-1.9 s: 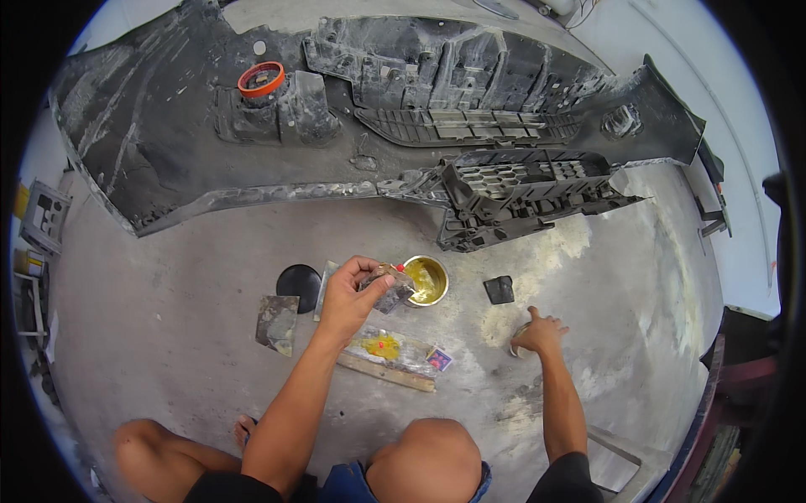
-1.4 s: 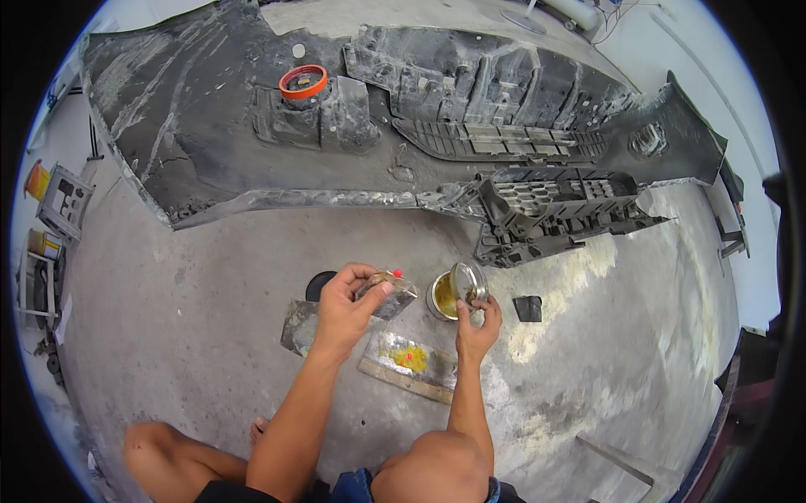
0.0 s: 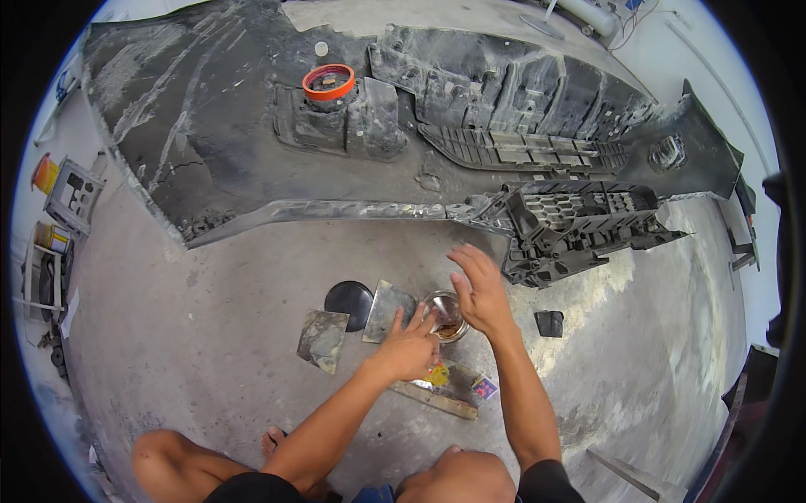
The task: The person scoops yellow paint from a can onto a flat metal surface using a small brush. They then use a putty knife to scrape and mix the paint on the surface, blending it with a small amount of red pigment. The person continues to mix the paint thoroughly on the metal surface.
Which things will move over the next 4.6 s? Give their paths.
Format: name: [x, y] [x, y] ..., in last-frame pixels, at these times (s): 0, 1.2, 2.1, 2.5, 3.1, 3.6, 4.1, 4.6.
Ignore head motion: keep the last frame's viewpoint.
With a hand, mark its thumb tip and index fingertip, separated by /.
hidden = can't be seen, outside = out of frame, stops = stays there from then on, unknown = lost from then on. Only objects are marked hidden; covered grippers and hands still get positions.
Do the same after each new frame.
round black plastic lid: [349, 304] [349, 304] [349, 304] [353, 304] [421, 304] [443, 311] [444, 316] [436, 315]
left hand: [431, 363]/[426, 352] [325, 295]/[332, 285] [439, 316]/[427, 283] [341, 288]/[331, 280] [420, 323]/[418, 318] [440, 346]/[443, 340] [449, 288]/[436, 287] [448, 280]/[436, 277]
right hand: [453, 277]/[456, 254] [405, 289]/[422, 259] [488, 361]/[498, 344] [505, 335]/[491, 331] [492, 341]/[469, 333] [464, 317]/[464, 312] [468, 313]/[464, 316] [460, 312]/[465, 311]

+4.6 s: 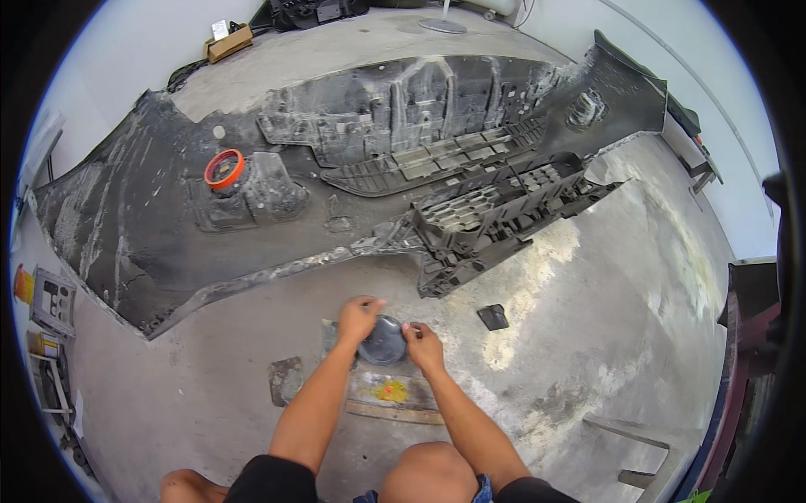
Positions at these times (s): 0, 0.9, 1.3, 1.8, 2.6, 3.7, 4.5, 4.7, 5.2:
metal can of yellow paint: [382, 347] [386, 349] [382, 347] [382, 347] [438, 338] [526, 428] stops
round black plastic lid: [382, 340] [385, 340] [382, 339] [383, 339] [439, 332] [527, 427] stops
small black square scraper: [492, 317] [492, 317] [492, 317] [492, 317] [525, 379] [536, 386] [468, 351] [463, 357] [463, 357]
metal mixing plate with wooden edge: [393, 396] [393, 396] [393, 396] [393, 396] [393, 396] [394, 397] [339, 409] [267, 387] [336, 349]
small purple spreader card: [448, 393] [448, 393] [448, 393] [448, 393] [448, 393] [448, 393] [389, 422] [311, 394] [414, 354]
left hand: [383, 306]/[374, 305] [393, 367]/[355, 334] [329, 341]/[318, 335] [334, 349]/[334, 371] [444, 360]/[429, 306] [359, 396]/[344, 377] [298, 402]/[303, 403] [223, 387]/[233, 376] [300, 350]/[314, 334]
right hand: [405, 330]/[411, 327] [397, 360]/[410, 334] [403, 351]/[407, 351] [436, 347]/[435, 365] [525, 381]/[529, 381] [534, 394]/[546, 388] [436, 357]/[442, 339] [391, 402]/[392, 375] [404, 361]/[409, 353]

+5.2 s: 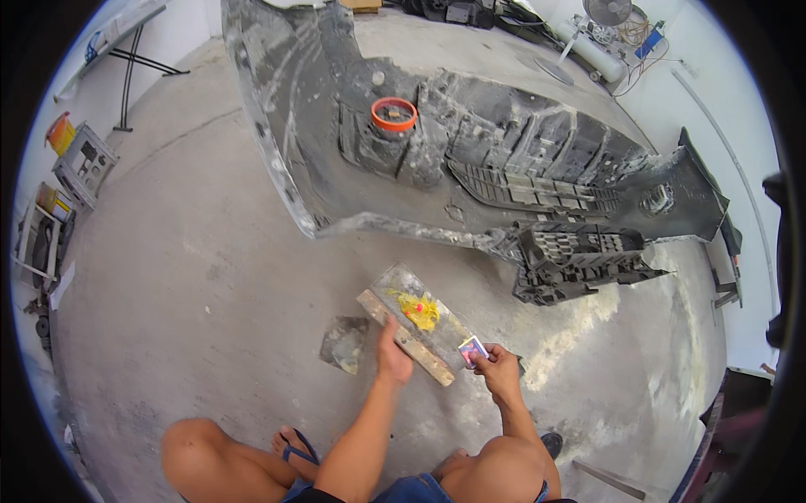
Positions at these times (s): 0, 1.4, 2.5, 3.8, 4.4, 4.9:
metal mixing plate with wooden edge: [417, 323] [464, 357] [490, 353] [469, 366] [474, 340] [472, 337]
small purple spreader card: [472, 352] [482, 341] [517, 328] [474, 371] [525, 362] [487, 334]
left hand: [383, 313]/[394, 303] [439, 335]/[439, 323] [466, 336]/[463, 316] [452, 342]/[455, 329] [466, 342]/[446, 321] [450, 319]/[436, 301]
right hand: [471, 354]/[475, 349] [489, 340]/[472, 339] [530, 333]/[517, 327] [493, 371]/[470, 370] [520, 361]/[517, 364] [510, 340]/[491, 327]

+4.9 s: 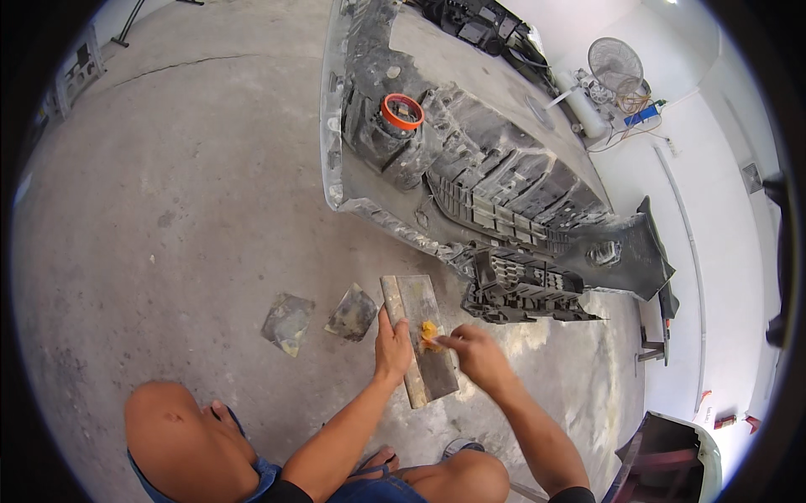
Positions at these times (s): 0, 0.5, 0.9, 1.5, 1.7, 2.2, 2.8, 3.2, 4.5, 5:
metal mixing plate with wooden edge: [419, 340] [423, 360] [417, 361] [415, 338] [432, 344] [424, 357] [426, 367] [428, 370] [431, 369] [424, 367]
small purple spreader card: [432, 340] [443, 336] [431, 368] [460, 357] [457, 361] [446, 357] [438, 375] [434, 377] [448, 367] [463, 363]
left hand: [402, 319]/[389, 299] [405, 339]/[403, 322] [398, 338]/[397, 327] [399, 337]/[386, 322] [435, 365]/[422, 344] [406, 338]/[398, 320] [409, 347]/[402, 328] [414, 353]/[410, 336] [413, 352]/[403, 333] [404, 355]/[390, 341]
right hand: [459, 348]/[442, 333] [469, 345]/[448, 333] [454, 369]/[442, 356] [465, 360]/[459, 355] [460, 361]/[454, 359] [461, 365]/[444, 352] [462, 376]/[442, 367] [462, 373]/[446, 362] [467, 372]/[447, 364] [477, 369]/[470, 361]

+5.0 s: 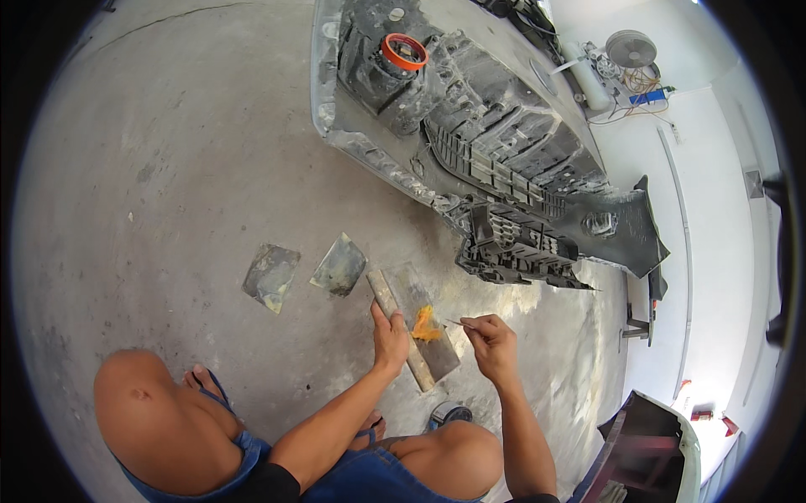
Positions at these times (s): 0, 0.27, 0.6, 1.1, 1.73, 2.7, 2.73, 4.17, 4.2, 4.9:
metal mixing plate with wooden edge: [414, 326] [423, 321] [421, 308] [424, 334] [445, 293] [424, 334] [426, 335] [430, 309] [424, 311] [435, 305]
small purple spreader card: [456, 323] [449, 338] [442, 296] [436, 329] [473, 309] [457, 311] [459, 307] [449, 286] [445, 294] [460, 296]
left hand: [394, 312]/[379, 296] [421, 328]/[401, 305] [415, 314]/[396, 291] [405, 313]/[395, 294] [437, 323]/[419, 293] [412, 310]/[397, 283] [413, 311]/[399, 284] [414, 283]/[408, 251] stops
right hand: [471, 330]/[464, 322] [456, 333]/[450, 337] [457, 310]/[446, 293] [458, 335]/[438, 327] [471, 310]/[468, 305] [473, 321]/[459, 306] [467, 328]/[452, 315] [468, 309]/[461, 284] [464, 310]/[457, 286] [473, 314]/[454, 295]

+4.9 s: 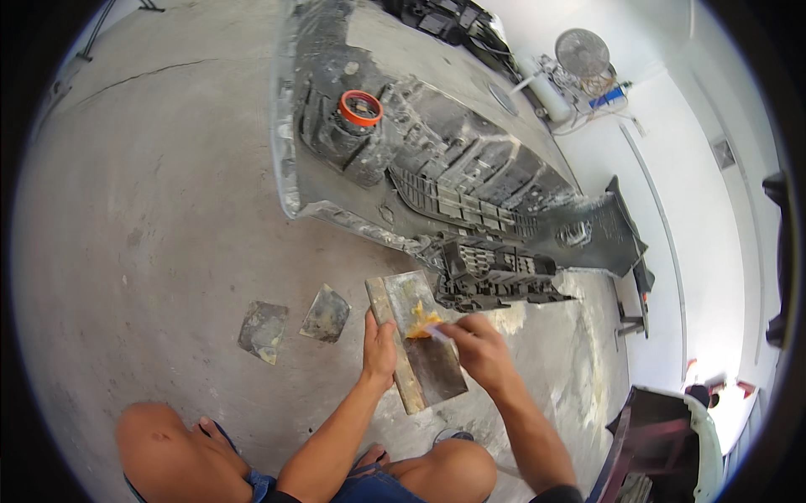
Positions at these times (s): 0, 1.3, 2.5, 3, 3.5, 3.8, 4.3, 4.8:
metal mixing plate with wooden edge: [417, 341] [429, 329] [419, 352] [420, 342] [435, 331] [431, 342] [416, 360] [418, 357]
small purple spreader card: [437, 331] [443, 327] [426, 359] [462, 334] [465, 331] [449, 331] [429, 358] [448, 322]
left hand: [392, 323]/[385, 298] [407, 306]/[394, 281] [393, 327]/[390, 314] [398, 327]/[386, 310] [432, 359]/[419, 333] [415, 327]/[401, 300] [409, 331]/[399, 315] [405, 327]/[393, 312]
right hand: [452, 345]/[431, 330] [464, 334]/[444, 319] [449, 364]/[429, 350] [478, 343]/[472, 332] [467, 332]/[461, 329] [467, 343]/[453, 329] [451, 365]/[430, 357] [463, 335]/[451, 320]

